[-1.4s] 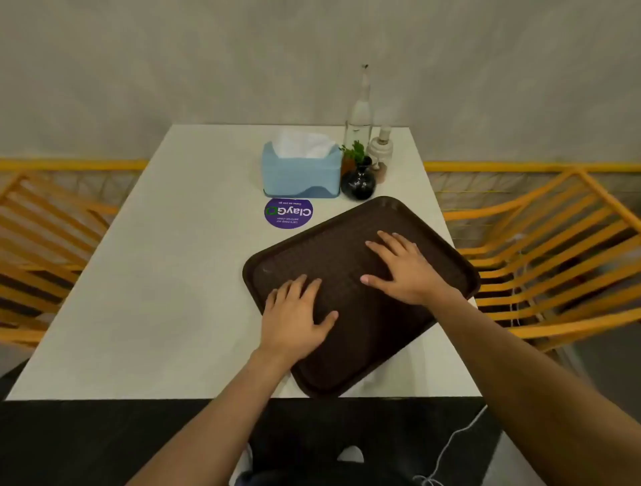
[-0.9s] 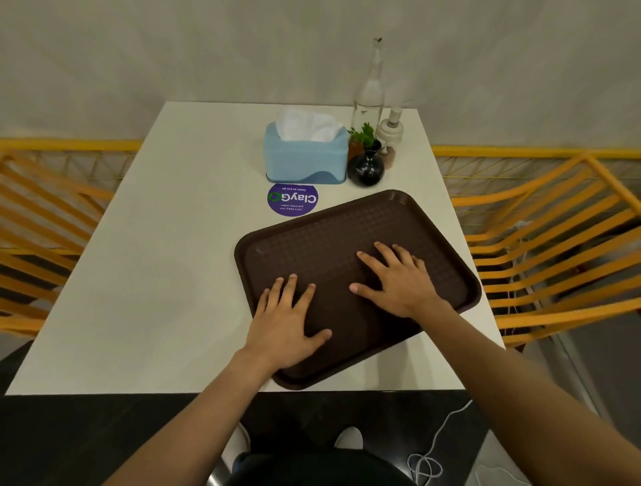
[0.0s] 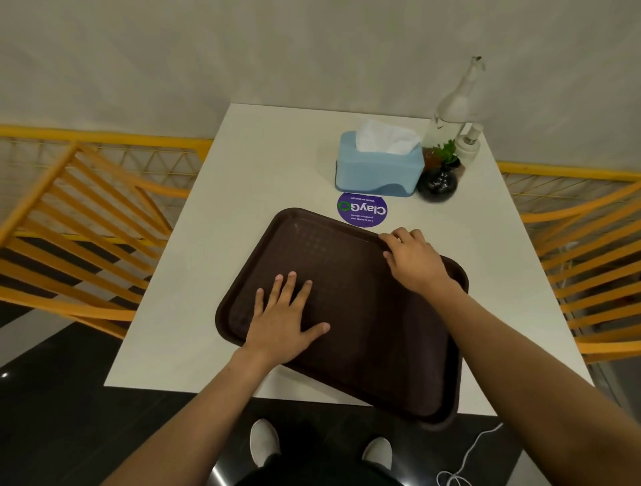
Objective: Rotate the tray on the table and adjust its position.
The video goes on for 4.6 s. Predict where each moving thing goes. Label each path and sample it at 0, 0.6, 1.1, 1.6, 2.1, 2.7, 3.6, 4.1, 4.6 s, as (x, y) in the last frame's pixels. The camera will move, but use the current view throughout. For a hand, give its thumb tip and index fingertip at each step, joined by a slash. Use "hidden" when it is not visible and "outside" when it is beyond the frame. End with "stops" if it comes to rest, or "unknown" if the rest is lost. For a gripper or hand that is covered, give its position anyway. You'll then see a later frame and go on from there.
dark brown plastic tray: (349, 307) (309, 305) (276, 290) (269, 284) (258, 263) (257, 253) (257, 258) (255, 257) (251, 249)
left hand: (328, 320)/(307, 277) (246, 308)/(239, 278) (194, 285)/(203, 250) (184, 280)/(172, 256) (181, 245)/(180, 226) (181, 236)/(181, 215) (183, 242)/(182, 220) (181, 241)/(181, 219) (207, 224)/(205, 198)
right hand: (387, 252)/(385, 235) (364, 251)/(368, 244) (334, 263)/(340, 240) (320, 260)/(334, 235) (318, 254)/(328, 236) (318, 243)/(329, 230) (317, 251)/(329, 235) (317, 252)/(329, 236) (330, 230)/(346, 220)

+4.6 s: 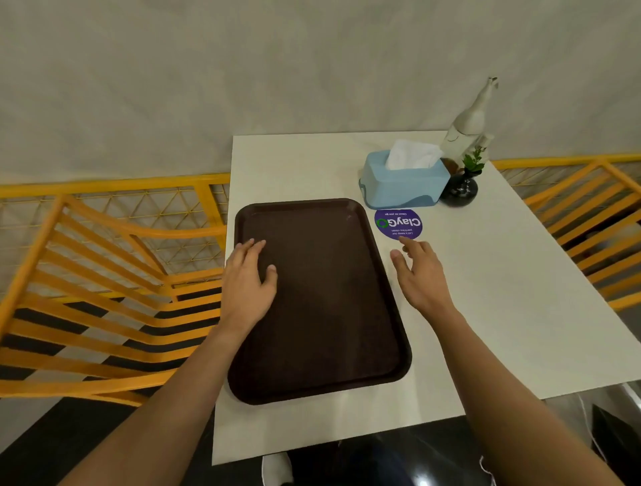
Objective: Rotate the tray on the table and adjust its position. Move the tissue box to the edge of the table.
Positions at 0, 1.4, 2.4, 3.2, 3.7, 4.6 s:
light blue tissue box: (405, 178) (400, 174) (322, 163) (270, 157) (265, 144) (266, 133)
left hand: (271, 265)/(261, 239) (389, 182)/(365, 167) (306, 169)/(281, 151) (256, 168)/(237, 153) (251, 152)/(232, 139) (250, 140)/(231, 127)
right hand: (394, 251)/(403, 238) (429, 185)/(435, 167) (345, 166)/(357, 152) (286, 164)/(302, 149) (281, 149)/(295, 134) (281, 137)/(296, 123)

